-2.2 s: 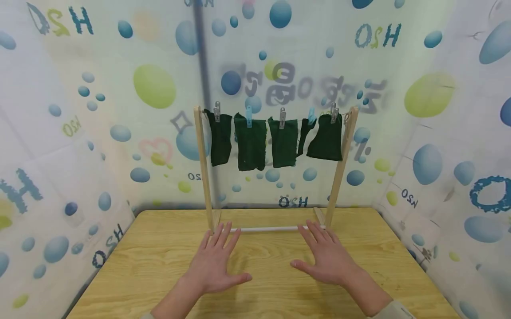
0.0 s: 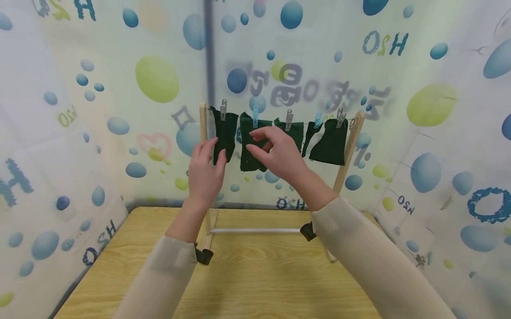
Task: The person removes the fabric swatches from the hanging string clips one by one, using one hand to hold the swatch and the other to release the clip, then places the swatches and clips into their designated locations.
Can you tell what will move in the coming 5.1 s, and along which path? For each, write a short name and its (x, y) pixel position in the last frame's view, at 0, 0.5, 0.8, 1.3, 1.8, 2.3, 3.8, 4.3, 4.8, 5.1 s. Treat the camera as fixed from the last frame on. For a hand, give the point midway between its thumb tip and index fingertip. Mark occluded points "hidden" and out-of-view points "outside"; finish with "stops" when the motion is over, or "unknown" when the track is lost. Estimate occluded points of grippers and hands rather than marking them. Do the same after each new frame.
left hand: (217, 145) (216, 139) (218, 137) (217, 136) (217, 134) (215, 129) (213, 125) stops
right hand: (246, 141) (230, 123) (222, 116) (215, 110) (216, 110) (214, 105) (221, 109) (223, 112) (228, 108) (233, 106)

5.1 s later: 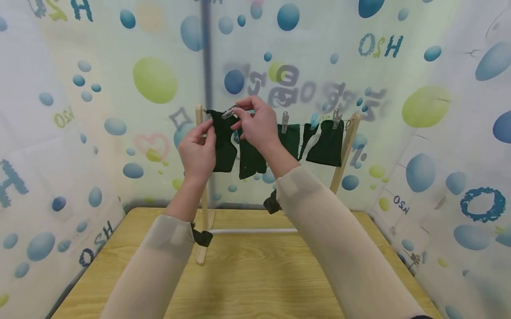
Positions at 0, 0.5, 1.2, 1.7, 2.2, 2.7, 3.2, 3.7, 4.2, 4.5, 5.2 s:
small dark green fabric swatch: (224, 143) (226, 151) (214, 170) (207, 186) (203, 198) (203, 210) (199, 219) (193, 231) (185, 244) (180, 248) (169, 255)
gray clothespin: (229, 113) (243, 116) (266, 140) (281, 159) (292, 182) (297, 194) (304, 203) (309, 214) (313, 226) (311, 232) (304, 242)
left hand: (209, 123) (214, 130) (208, 147) (203, 162) (201, 177) (201, 190) (197, 200) (192, 211) (185, 225) (180, 229) (167, 235)
right hand: (230, 107) (245, 112) (269, 140) (284, 159) (294, 180) (297, 193) (305, 205) (310, 215) (310, 226) (308, 232) (301, 243)

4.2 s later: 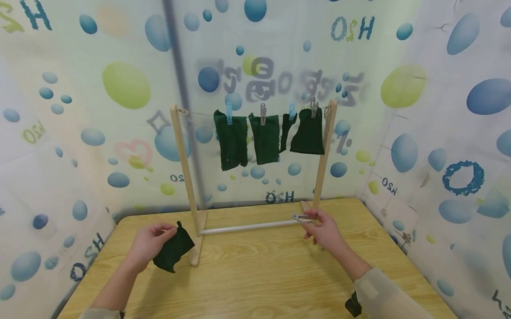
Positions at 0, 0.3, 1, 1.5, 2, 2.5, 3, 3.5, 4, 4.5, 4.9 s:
small dark green fabric swatch: (174, 249) (169, 254) (158, 261) stops
gray clothespin: (302, 218) (300, 224) (294, 235) (284, 233) (272, 235) stops
left hand: (172, 230) (168, 234) (156, 241) (153, 246) (151, 247) (154, 246) (147, 246) (152, 250) (154, 258) (150, 257) (149, 258)
right hand: (299, 218) (298, 225) (292, 236) (283, 233) (272, 237) stops

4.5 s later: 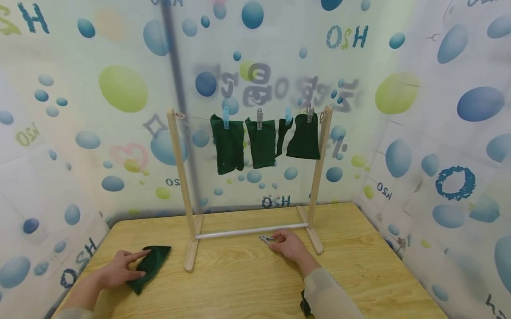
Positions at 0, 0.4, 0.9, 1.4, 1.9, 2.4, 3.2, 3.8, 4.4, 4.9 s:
left hand: (144, 262) (143, 263) (143, 258) (133, 248) (161, 231) (182, 222) (200, 193) (210, 165) (212, 139) (216, 130)
right hand: (267, 243) (265, 244) (266, 243) (271, 241) (275, 227) (267, 215) (251, 170) (238, 141) (224, 112) (219, 110)

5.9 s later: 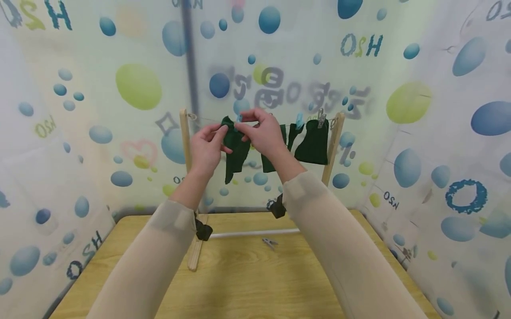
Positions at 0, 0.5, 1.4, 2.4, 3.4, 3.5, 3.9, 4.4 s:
large dark green fabric swatch: (236, 151) (234, 152) (235, 153) (217, 184) (188, 245) (186, 252) (176, 275) (177, 279)
light blue clothespin: (239, 121) (239, 124) (244, 124) (259, 158) (285, 205) (286, 209) (289, 224) (290, 240)
left hand: (224, 125) (221, 125) (222, 125) (215, 149) (191, 210) (188, 217) (182, 243) (182, 250)
right hand: (233, 119) (235, 125) (244, 123) (260, 158) (285, 205) (286, 209) (287, 220) (291, 238)

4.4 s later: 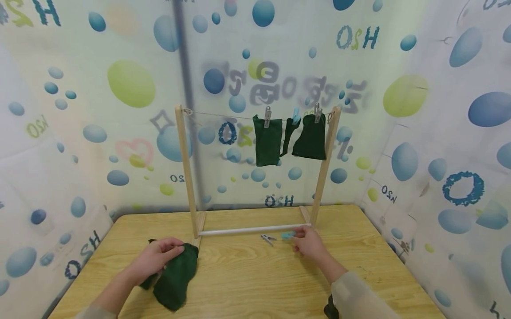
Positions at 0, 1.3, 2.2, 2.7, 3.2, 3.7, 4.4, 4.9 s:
left hand: (180, 248) (169, 274) (168, 278) (169, 277) (168, 277) (169, 274) (192, 248) (209, 240)
right hand: (289, 234) (285, 239) (282, 239) (281, 239) (281, 239) (283, 240) (294, 234) (296, 219)

